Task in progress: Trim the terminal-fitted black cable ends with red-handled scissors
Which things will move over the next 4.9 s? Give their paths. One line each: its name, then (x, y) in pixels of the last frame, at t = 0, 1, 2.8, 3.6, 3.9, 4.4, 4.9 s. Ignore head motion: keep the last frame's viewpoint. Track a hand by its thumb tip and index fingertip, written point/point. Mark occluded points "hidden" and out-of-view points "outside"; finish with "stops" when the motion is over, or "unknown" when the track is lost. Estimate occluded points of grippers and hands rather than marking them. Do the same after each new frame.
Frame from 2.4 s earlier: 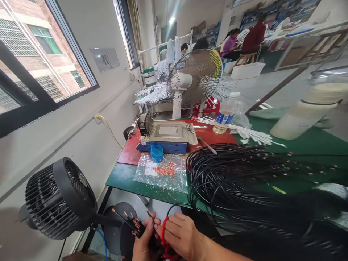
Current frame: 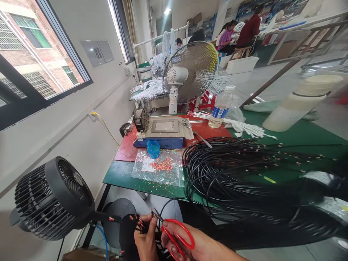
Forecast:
red-handled scissors: (172, 232) (173, 232) (179, 230) (308, 161) (188, 218) (175, 218) (176, 234)
bundle of black cables with terminals: (141, 226) (142, 225) (142, 231) (138, 239) (147, 234) (150, 233) (141, 231)
single black cable: (165, 204) (168, 205) (167, 206) (249, 168) hidden hidden hidden
left hand: (155, 217)/(152, 216) (156, 218)/(154, 215) (155, 220)/(154, 219) (139, 227)/(139, 224) (156, 224)/(157, 228) (166, 225)/(168, 226) (152, 217)/(154, 218)
right hand: (164, 219)/(163, 243) (164, 224)/(165, 248) (168, 227)/(171, 230) (283, 154)/(278, 157) (176, 213)/(176, 216) (166, 218)/(170, 221) (167, 240)/(181, 240)

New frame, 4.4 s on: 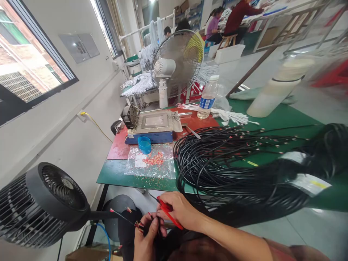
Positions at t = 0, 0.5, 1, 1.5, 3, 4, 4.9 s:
red-handled scissors: (166, 210) (168, 225) (168, 223) (167, 221) (162, 216) stops
bundle of black cables with terminals: (142, 228) (134, 227) (137, 226) (136, 225) (138, 229) stops
left hand: (157, 218)/(159, 219) (144, 213)/(147, 213) (150, 212)/(151, 212) (148, 213)/(149, 212) (149, 218)/(154, 227) (148, 219)/(151, 221) (147, 219)/(150, 222)
right hand: (157, 212)/(161, 214) (159, 232)/(173, 230) (159, 225)/(176, 228) (161, 221)/(175, 226) (150, 211)/(155, 226) (149, 211)/(157, 228) (148, 212)/(158, 228)

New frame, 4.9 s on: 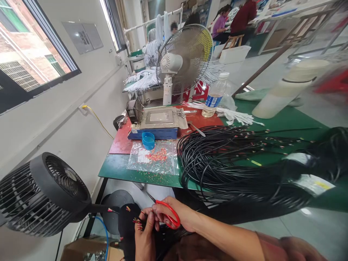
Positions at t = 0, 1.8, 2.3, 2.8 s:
red-handled scissors: (165, 211) (158, 220) (161, 161) (154, 133)
bundle of black cables with terminals: (140, 223) hidden (131, 220) hidden
single black cable: (153, 216) (149, 216) (171, 176) (168, 159)
right hand: (153, 205)/(162, 221) (157, 217)/(155, 217) (152, 161)/(153, 165) (151, 132)/(154, 136)

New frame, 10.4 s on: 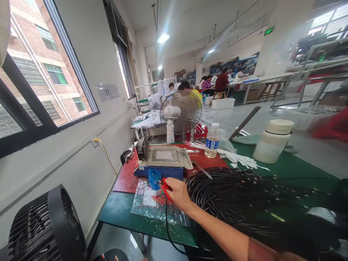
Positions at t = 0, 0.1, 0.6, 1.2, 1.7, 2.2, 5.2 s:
red-handled scissors: (165, 188) (167, 206) outside outside outside outside (279, 193)
single black cable: (167, 225) (169, 245) outside outside outside outside (239, 195)
left hand: (131, 194)/(135, 191) (135, 221)/(140, 217) (156, 257)/(158, 258) outside outside (163, 260)/outside outside
right hand: (163, 185)/(165, 192) (165, 201)/(164, 207) outside (180, 258)/(180, 256) (183, 255)/outside outside (261, 184)/(277, 197)

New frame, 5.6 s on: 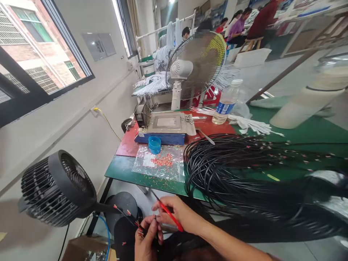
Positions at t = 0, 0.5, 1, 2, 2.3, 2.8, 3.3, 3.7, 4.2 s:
red-handled scissors: (168, 212) (172, 216) (173, 230) (169, 216) (169, 216) (168, 221) stops
left hand: (155, 220)/(157, 222) (151, 217)/(153, 216) (153, 217)/(154, 216) (157, 221)/(157, 218) (156, 220)/(157, 219) (156, 220)/(160, 227) (155, 222)/(160, 231) (156, 222)/(160, 230) (155, 223)/(159, 226)
right hand: (156, 219)/(155, 213) (161, 219)/(171, 220) (163, 231)/(180, 235) (156, 210)/(163, 225) (157, 208)/(164, 224) (155, 210)/(164, 229) (155, 211)/(163, 229) (155, 212)/(162, 229) (156, 215)/(160, 232)

